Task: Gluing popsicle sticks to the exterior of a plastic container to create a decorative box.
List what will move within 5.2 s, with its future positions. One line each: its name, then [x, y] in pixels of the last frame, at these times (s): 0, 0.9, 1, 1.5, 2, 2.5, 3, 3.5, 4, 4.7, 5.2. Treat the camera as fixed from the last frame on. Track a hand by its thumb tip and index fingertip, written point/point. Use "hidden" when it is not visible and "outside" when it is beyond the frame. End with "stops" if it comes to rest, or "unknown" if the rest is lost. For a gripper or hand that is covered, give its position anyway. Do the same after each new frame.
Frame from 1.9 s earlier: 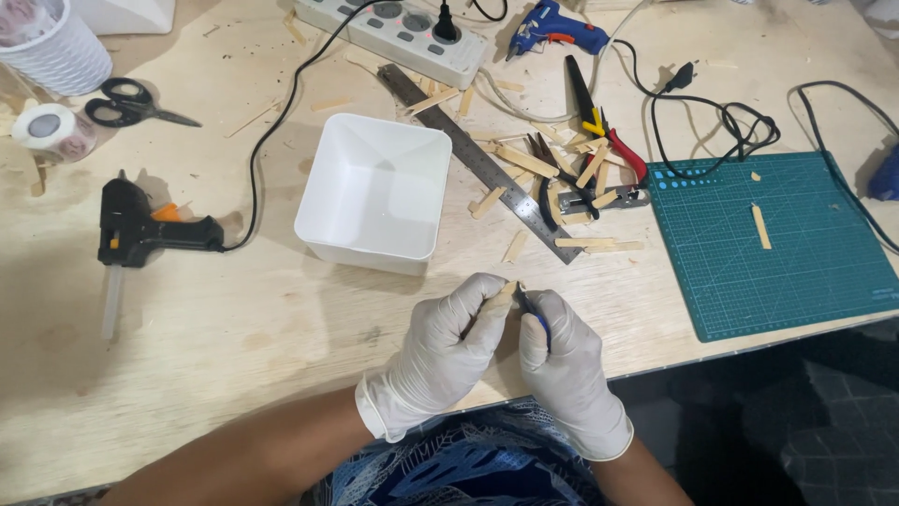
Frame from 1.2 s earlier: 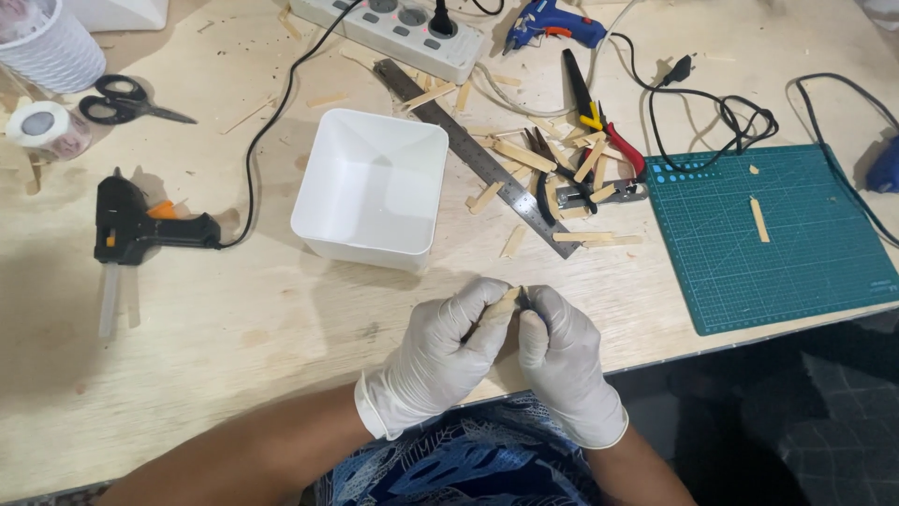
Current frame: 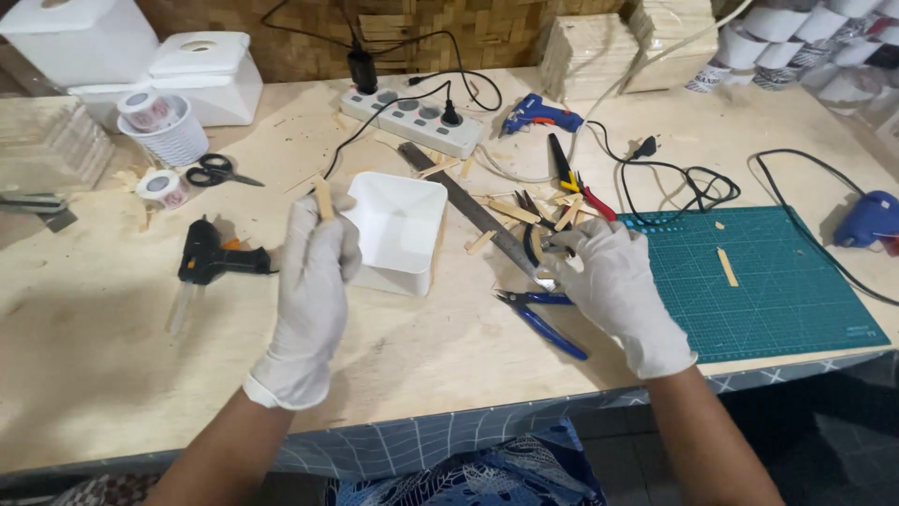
black hot glue gun: [214, 257] [211, 257] [211, 257] [273, 28] [208, 130] [214, 126] [230, 128] [238, 129] [243, 128] [226, 130] [231, 144]
pointed wooden popsicle stick: [323, 201] [61, 340] [82, 330] [246, 176] [228, 182] [225, 181] [233, 181] [236, 183] [240, 182] [234, 182] [232, 181]
left hand: [340, 219]/[349, 209] [94, 352]/[102, 337] [117, 344]/[109, 331] [247, 196]/[244, 184] [236, 191]/[221, 188] [237, 192]/[221, 188] [244, 193]/[228, 189] stops
right hand: [547, 263]/[556, 245] [246, 265]/[249, 248] [236, 254]/[242, 237] [284, 50]/[293, 30] [243, 159]/[271, 165] [244, 151]/[278, 162] [264, 153]/[294, 164] [277, 156]/[301, 172] [285, 160]/[305, 171] [272, 156]/[295, 164] [270, 170]/[303, 168]

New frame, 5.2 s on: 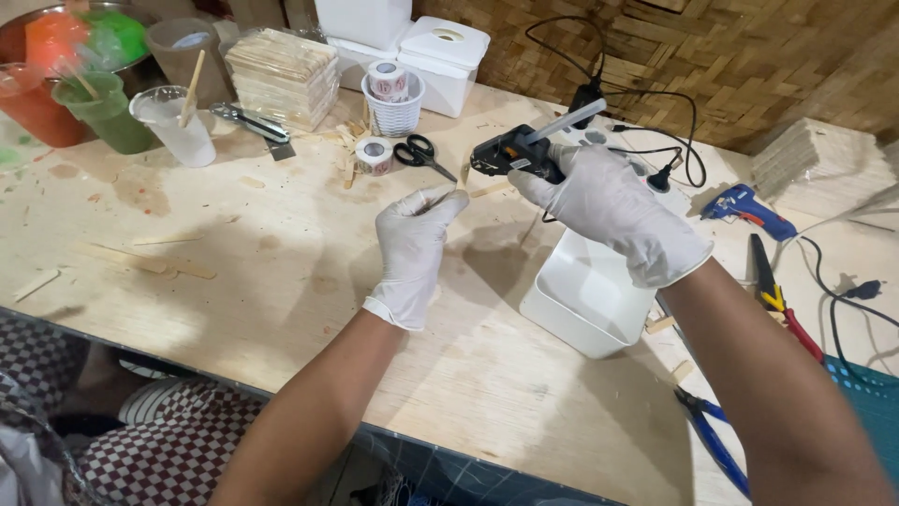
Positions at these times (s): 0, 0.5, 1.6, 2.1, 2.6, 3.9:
white plastic container with popsicle stick siding: [589, 292] [589, 292] [589, 292] [598, 282] [605, 370] [661, 404]
black hot glue gun: [517, 153] [443, 202] [429, 230] stops
pointed wooden popsicle stick: [464, 176] [315, 138] [676, 468] [809, 474] [867, 488] [733, 362]
left hand: [469, 193]/[456, 185] [350, 181]/[332, 172] [654, 495]/[620, 469] [627, 360]/[603, 312] [537, 423]/[558, 424] [541, 415]/[639, 411]
right hand: [525, 185]/[546, 191] [469, 219]/[473, 203] outside/[641, 479] [789, 502]/[761, 479] outside/[813, 491] [713, 377]/[712, 364]

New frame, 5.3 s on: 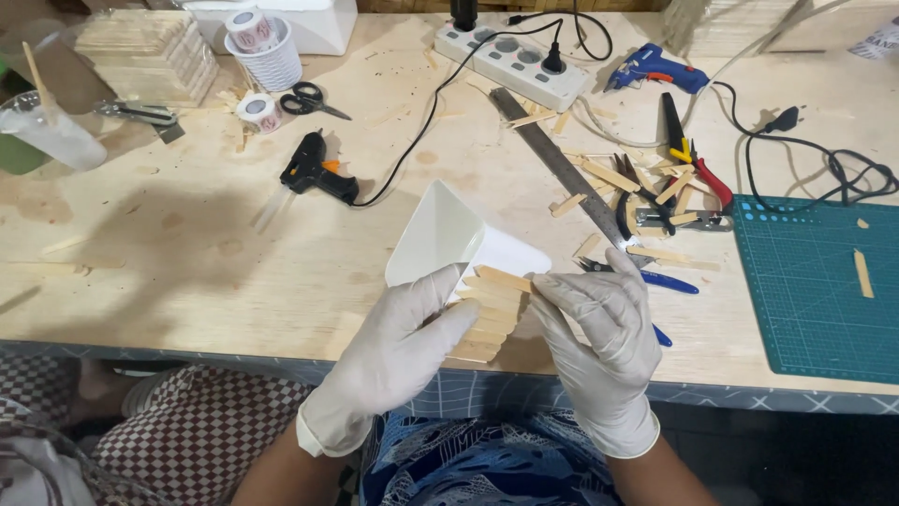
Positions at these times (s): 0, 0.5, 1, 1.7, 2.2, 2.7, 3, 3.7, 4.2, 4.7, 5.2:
pointed wooden popsicle stick: [504, 280] [503, 293] [496, 295] [497, 300] [496, 304] [502, 309] [495, 326] [498, 325] [499, 314] [500, 323] [500, 323]
left hand: [469, 305]/[462, 321] [483, 290]/[441, 322] [473, 281]/[486, 300] [472, 289]/[434, 325] [474, 298]/[483, 314] [493, 314]/[520, 282] [505, 340]/[520, 322] [497, 328]/[525, 305] [488, 319]/[513, 287] [503, 325]/[524, 298] [490, 323]/[497, 339]
right hand: [530, 286]/[543, 284] [530, 283]/[529, 289] [524, 294]/[519, 294] [519, 299]/[547, 284] [512, 311]/[552, 265] [522, 305]/[549, 254] [505, 319]/[532, 262] [512, 324]/[548, 277] [539, 311]/[537, 264] [522, 308]/[542, 262] [512, 310]/[534, 267]

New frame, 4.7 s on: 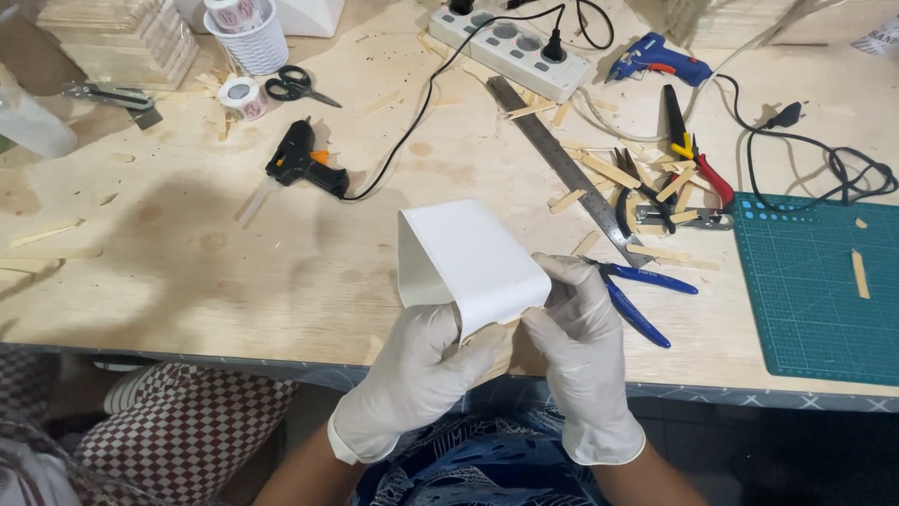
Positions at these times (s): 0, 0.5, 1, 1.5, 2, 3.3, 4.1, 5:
white plastic container with popsicle stick siding: [471, 275] [468, 273] [463, 281] [458, 186] [462, 171] [451, 168] [463, 142] [437, 131]
pointed wooden popsicle stick: [499, 326] [498, 325] [474, 251] [481, 159] [487, 150] [464, 139] [435, 127] [412, 112]
left hand: [503, 330]/[524, 300] [489, 326]/[495, 342] [450, 247]/[465, 268] [461, 127]/[456, 157] [484, 101]/[492, 133] [470, 87]/[450, 101] [418, 66]/[454, 80] [405, 62]/[433, 75]
right hand: [522, 310]/[542, 262] [512, 312]/[534, 267] [593, 293]/[552, 220] [546, 253]/[552, 205] [518, 222]/[559, 119] [494, 220]/[500, 210] [470, 256]/[467, 223] [776, 61]/[772, 79]

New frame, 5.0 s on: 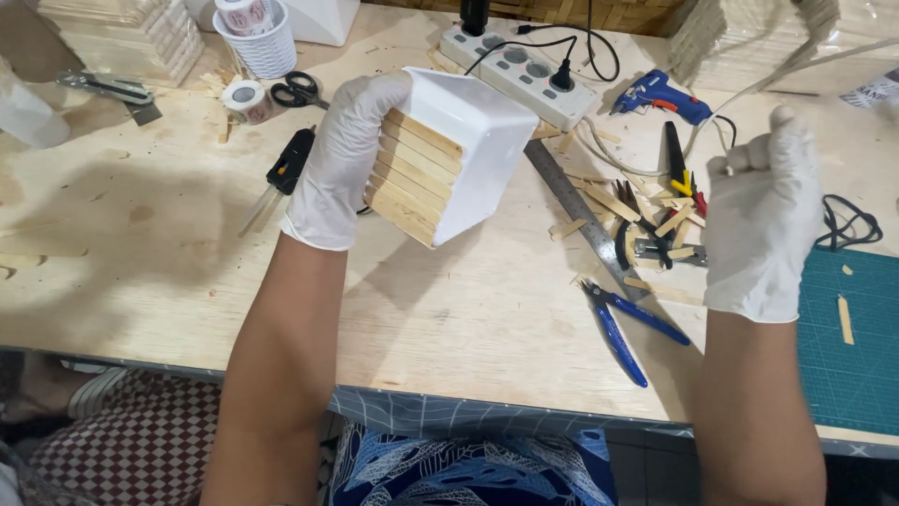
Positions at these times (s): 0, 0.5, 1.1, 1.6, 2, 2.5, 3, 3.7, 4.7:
white plastic container with popsicle stick siding: [449, 156] [449, 153] [476, 169] [471, 167] [471, 168] [477, 172] [474, 170] [488, 184] [489, 178]
pointed wooden popsicle stick: [426, 135] [413, 128] [438, 136] [429, 133] [434, 134] [436, 142] [429, 137] [456, 150] [450, 143]
left hand: [423, 86]/[449, 100] [399, 87]/[385, 114] [431, 109]/[451, 91] [428, 92]/[443, 95] [430, 92]/[442, 93] [445, 97]/[459, 90] [442, 93]/[456, 88] [456, 115]/[471, 114] [452, 100]/[460, 110]
right hand: [781, 114]/[776, 130] [579, 180]/[593, 210] [517, 216]/[532, 232] [657, 158]/[650, 159] [669, 161]/[670, 151] [521, 227]/[539, 224] [584, 200]/[573, 194] [547, 263]/[543, 211] [489, 292]/[477, 244]

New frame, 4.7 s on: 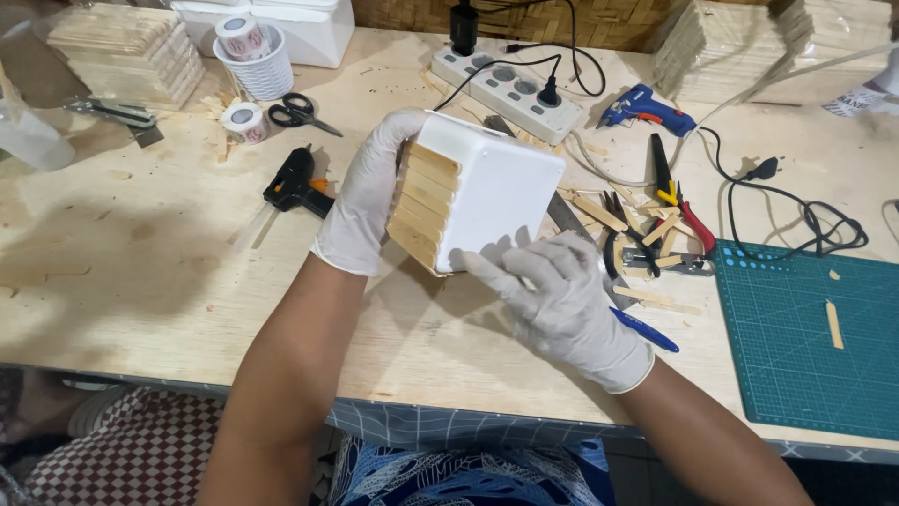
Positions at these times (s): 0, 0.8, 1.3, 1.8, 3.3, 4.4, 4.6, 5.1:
white plastic container with popsicle stick siding: [472, 193] [463, 177] [502, 217] [512, 224] [479, 192] [478, 209] [490, 223] [497, 226]
pointed wooden popsicle stick: [434, 160] [404, 142] [474, 190] [485, 201] [429, 158] [480, 187] [509, 206] [522, 210]
left hand: [433, 121]/[443, 129] [418, 101]/[434, 108] [488, 148]/[507, 157] [498, 165]/[507, 177] [441, 108]/[450, 120] [481, 150]/[481, 168] [494, 154]/[472, 196] [516, 198]/[519, 203]
right hand: [476, 303]/[462, 257] [588, 225]/[546, 228] [515, 256]/[524, 242] [543, 245]/[555, 243] [639, 187]/[643, 165] [501, 274]/[582, 161] [484, 299]/[571, 167] [485, 288]/[548, 163]

